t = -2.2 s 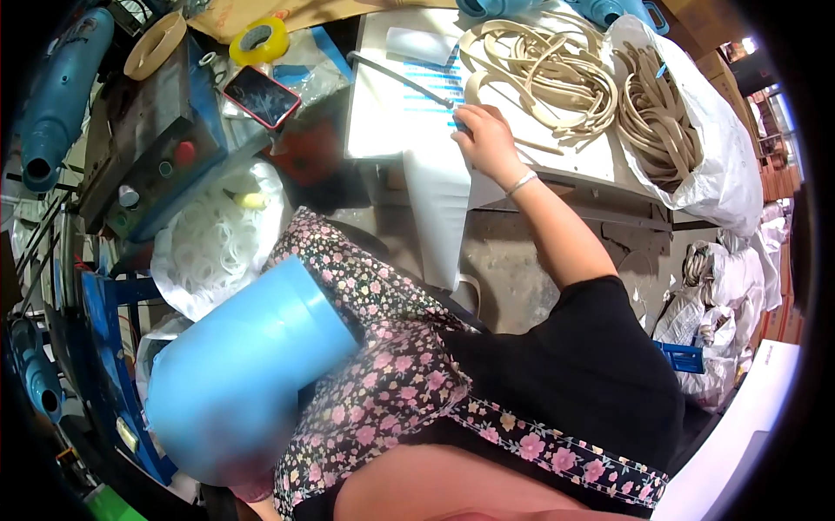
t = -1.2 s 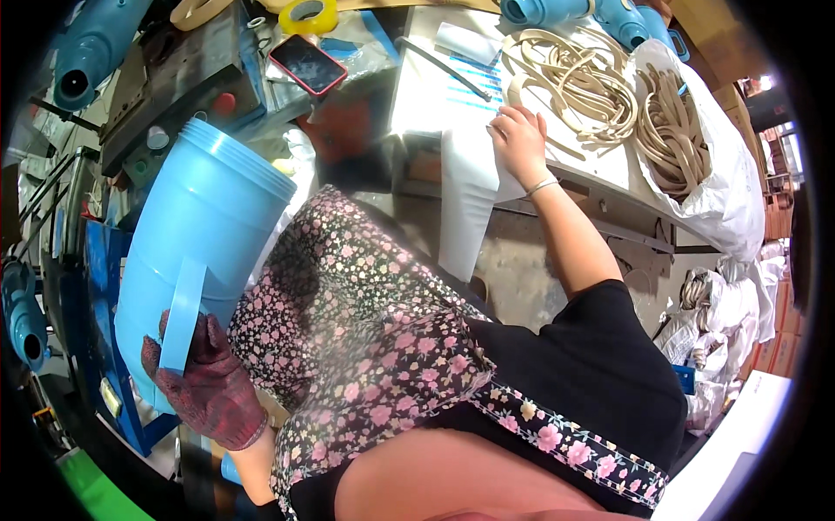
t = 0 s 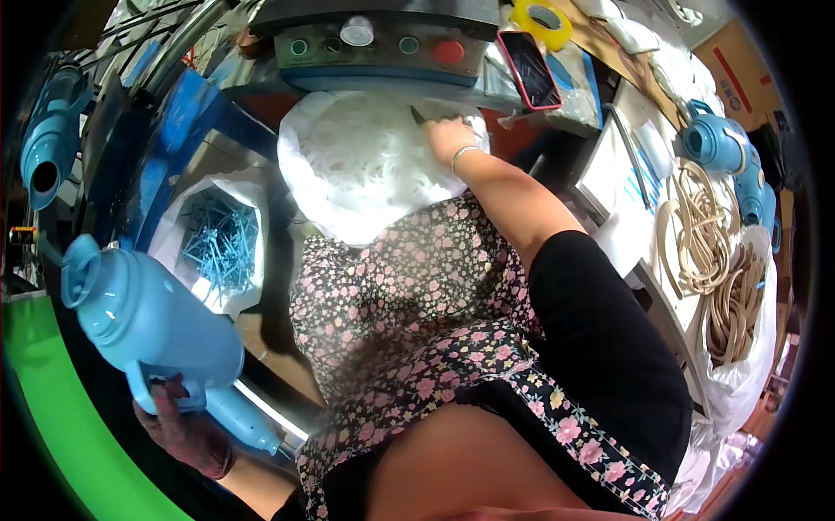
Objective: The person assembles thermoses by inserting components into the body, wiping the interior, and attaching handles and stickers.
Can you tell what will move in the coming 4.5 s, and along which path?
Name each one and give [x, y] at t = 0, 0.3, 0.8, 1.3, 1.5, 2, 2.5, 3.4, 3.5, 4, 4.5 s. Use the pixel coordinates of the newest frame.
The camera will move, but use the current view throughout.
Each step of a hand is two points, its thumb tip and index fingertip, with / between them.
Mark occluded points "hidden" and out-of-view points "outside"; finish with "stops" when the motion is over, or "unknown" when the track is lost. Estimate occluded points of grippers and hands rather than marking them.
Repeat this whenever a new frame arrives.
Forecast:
blue thermos body: [154, 326] [212, 328] [299, 406] [254, 346] [260, 316] [203, 280] [103, 313] [421, 472] outside [444, 442] [481, 444]
yellow-handled knife: [431, 126] [439, 120] [376, 321] [379, 274] [417, 302] [327, 229] [430, 138] stops
white gasket ring: hidden hidden hidden hidden hidden hidden hidden [423, 211] [430, 174] [448, 330] hidden
left hand: [162, 391]/[152, 377] [199, 403]/[177, 385] [257, 409]/[247, 373] [253, 377]/[230, 358] [279, 367]/[268, 351] [208, 327]/[184, 317] [126, 392]/[102, 390] [417, 438]/[371, 363] [433, 467]/[378, 429] [437, 409]/[437, 372] [470, 449]/[499, 424]
right hand: [436, 137]/[432, 130] [442, 132]/[442, 126] [405, 340]/[399, 320] [388, 291]/[385, 267] [427, 303]/[423, 297] [364, 219]/[329, 218] [397, 180]/[384, 179] [426, 244]/[421, 216] [526, 293]/[455, 151] [512, 397]/[500, 395] [533, 390]/[538, 374]

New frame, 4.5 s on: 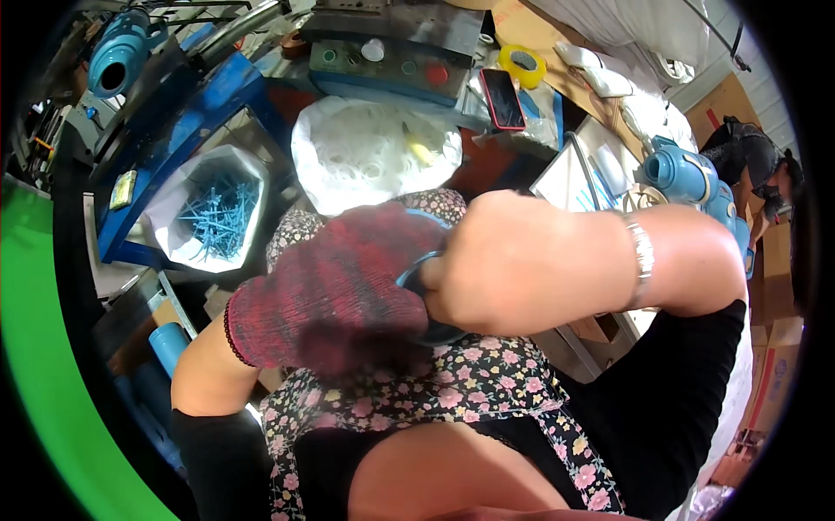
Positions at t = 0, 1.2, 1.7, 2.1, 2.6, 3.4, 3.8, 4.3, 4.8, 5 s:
blue thermos body: [424, 267] [86, 93] [90, 87] stops
blue thermos body: [120, 55] [97, 260] [120, 288] [168, 116] [546, 172] outside outside stops
blue thermos body: hidden outside outside outside outside [269, 252] [292, 237] [408, 232] [396, 199] [396, 199]
white gasket ring: hidden hidden hidden [256, 106] hidden hidden outside stops
beige thermos handle: hidden hidden hidden hidden hidden hidden [620, 244] [641, 187] [405, 15] outside
left hand: [420, 354]/[445, 308] [117, 371]/[101, 372] [122, 409]/[109, 412] [145, 189]/[133, 151] outside [106, 276]/[102, 252] [154, 220]/[152, 190] [333, 243]/[329, 199] [381, 65]/[381, 29] [288, 9]/[300, 5]
right hand: [478, 303]/[482, 286] [165, 78]/[178, 86] [125, 56]/[144, 75] [208, 174]/[172, 22] [608, 291]/[605, 258] outside [496, 141]/[499, 141] [621, 218]/[616, 215] [424, 67]/[413, 56] [371, 68]/[375, 46]

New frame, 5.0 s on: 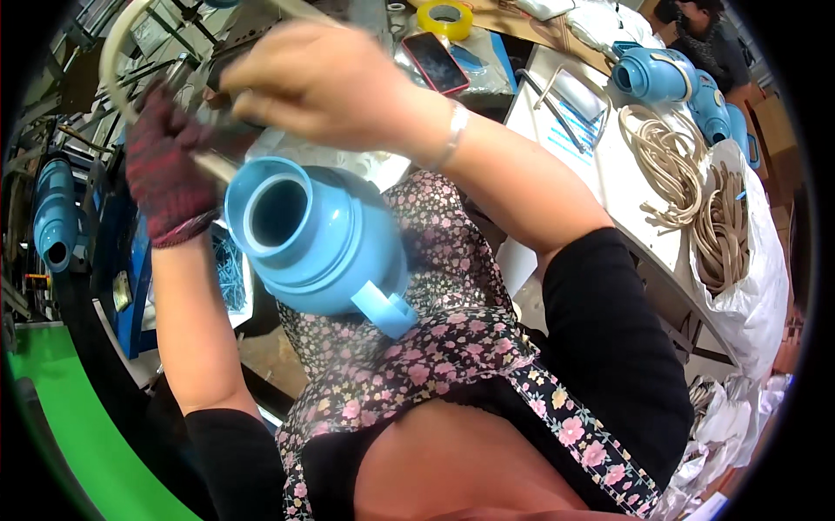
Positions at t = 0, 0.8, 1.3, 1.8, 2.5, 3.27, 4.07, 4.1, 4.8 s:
blue thermos body: [320, 237] [332, 236] [327, 226] [440, 201] hidden hidden [607, 14] stops
beige thermos handle: [124, 39] [261, 104] [242, 120] [403, 20] hidden hidden [647, 16] stops
beige thermos handle: hidden hidden hidden [523, 312] [523, 312] [489, 291] [650, 109] [653, 111] [677, 86]
beige thermos handle: [577, 72] [577, 72] [577, 72] [577, 72] [577, 72] [577, 72] [577, 72] [577, 72] [635, 96]
left hand: [165, 93]/[178, 80] [258, 210]/[259, 188] [243, 182]/[252, 180] [299, 118]/[287, 85] [272, 249]/[264, 229] [270, 312]/[266, 309] [258, 256]/[254, 250] [252, 254]/[248, 248] [263, 292]/[254, 281]
right hand: [247, 117]/[243, 93] [339, 140]/[329, 136] [356, 124]/[339, 55] [447, 173]/[486, 65] [544, 169]/[525, 158] [471, 268]/[475, 272] [668, 93]/[666, 85] [670, 87]/[669, 77] [682, 136]/[684, 127]

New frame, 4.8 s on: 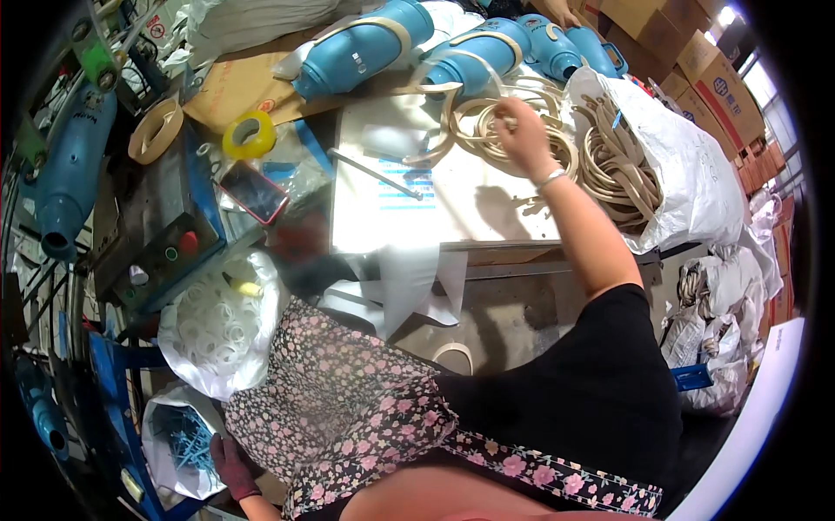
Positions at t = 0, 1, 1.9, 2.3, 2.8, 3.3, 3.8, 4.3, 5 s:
blue thermos body: hidden outside outside outside outside outside [244, 498] [257, 501] [158, 459]
yellow-handled knife: [243, 287] [243, 287] [243, 287] [243, 287] [243, 287] [245, 261] [183, 305] [232, 411] [161, 397]
left hand: [225, 441]/[217, 434] outside [252, 516]/[241, 515] outside outside unknown
right hand: [498, 118]/[496, 107] [244, 518]/[230, 484] [280, 414]/[275, 409] [347, 307]/[349, 307] [389, 216]/[392, 211] [256, 267]/[257, 265] [200, 300]/[193, 288] [241, 401]/[229, 395] [180, 389]/[159, 404]

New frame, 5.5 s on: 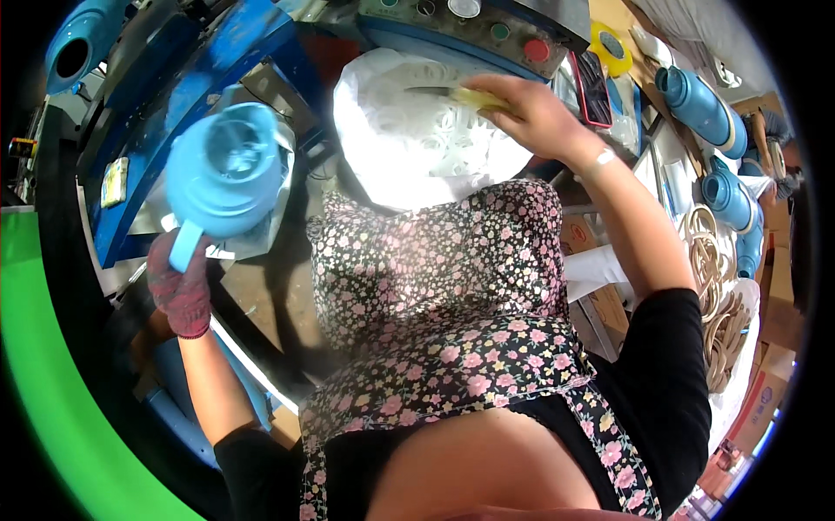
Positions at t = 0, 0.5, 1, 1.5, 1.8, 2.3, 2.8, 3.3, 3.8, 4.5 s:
blue thermos body: [224, 172] [183, 200] [450, 277] [531, 331] [542, 324] [559, 315] [452, 297] [451, 219] [461, 243] [463, 239]
yellow-handled knife: [467, 96] [477, 113] stops
white gasket ring: hidden hidden [490, 110] [562, 348] [547, 340] [468, 331] [408, 322] [436, 243] [453, 280] [452, 277]
dark metal rod: [656, 186] [656, 186] [656, 186] [656, 186] [656, 186] [656, 186] [656, 186] [656, 186] [661, 163] [680, 178]
roll of barcode stickers: [669, 194] [669, 194] [669, 194] [669, 194] [669, 194] [669, 194] [669, 194] [669, 194] [670, 184] [693, 165]
left hand: [203, 244]/[181, 231] [166, 276]/[146, 266] [338, 338]/[311, 275] [504, 384]/[563, 330] [509, 370]/[548, 329] [530, 393]/[588, 338] [404, 320]/[390, 266] [374, 200]/[363, 137] [404, 185]/[390, 137] [409, 172]/[398, 130]
right hand: [485, 115]/[462, 93] [398, 160]/[406, 159] [507, 149]/[486, 148] [587, 387]/[595, 369] [596, 374]/[594, 372] [566, 380]/[583, 360] [674, 240]/[669, 232] [624, 225]/[632, 213] [663, 186]/[663, 180] [627, 169]/[647, 158]

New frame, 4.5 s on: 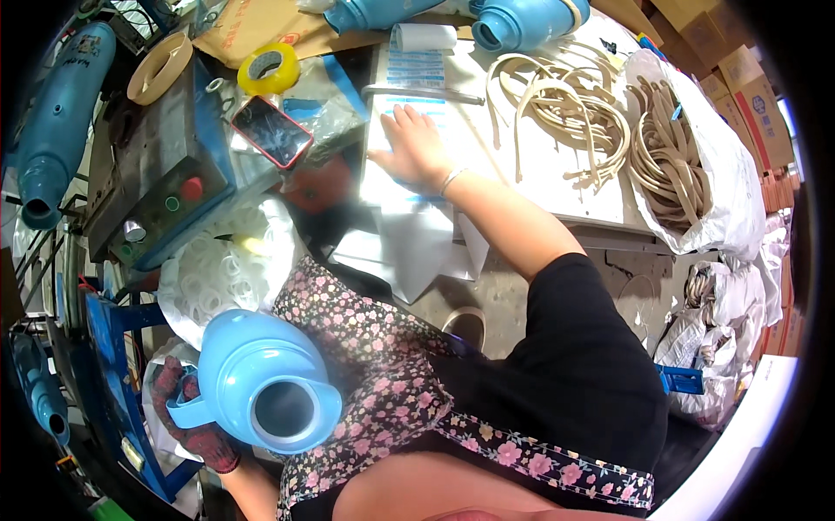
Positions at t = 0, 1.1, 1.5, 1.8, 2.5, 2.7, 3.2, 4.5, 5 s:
blue thermos body: [39, 388] [39, 388] [39, 388] [39, 388] [62, 433] [122, 492] [199, 502] [112, 205] [39, 141]
blue thermos body: [63, 120] [63, 120] [63, 120] [63, 120] [63, 120] [63, 120] [63, 120] [121, 415] [219, 425]
blue thermos body: [267, 380] [210, 340] [219, 359] [188, 402] [80, 355] [63, 369] [43, 371] [64, 435] [64, 435]
white gasket ring: [283, 409] hidden hidden hidden hidden hidden [59, 371] hidden hidden
barcode sticker: hidden hidden [229, 368] [170, 386] hidden hidden hidden hidden hidden
left hand: [187, 391]/[171, 369] [348, 390]/[349, 384] [366, 415]/[370, 395] [280, 421]/[280, 403] [97, 419]/[92, 424] outside outside [152, 513]/[131, 499] [199, 479]/[185, 465]
right hand: [377, 148]/[389, 113] [420, 202]/[413, 193] [230, 383]/[156, 325] [270, 308]/[249, 251] [113, 301]/[116, 255] [69, 321]/[71, 285] [43, 375]/[52, 366] [275, 207]/[258, 176] [67, 132]/[71, 144]

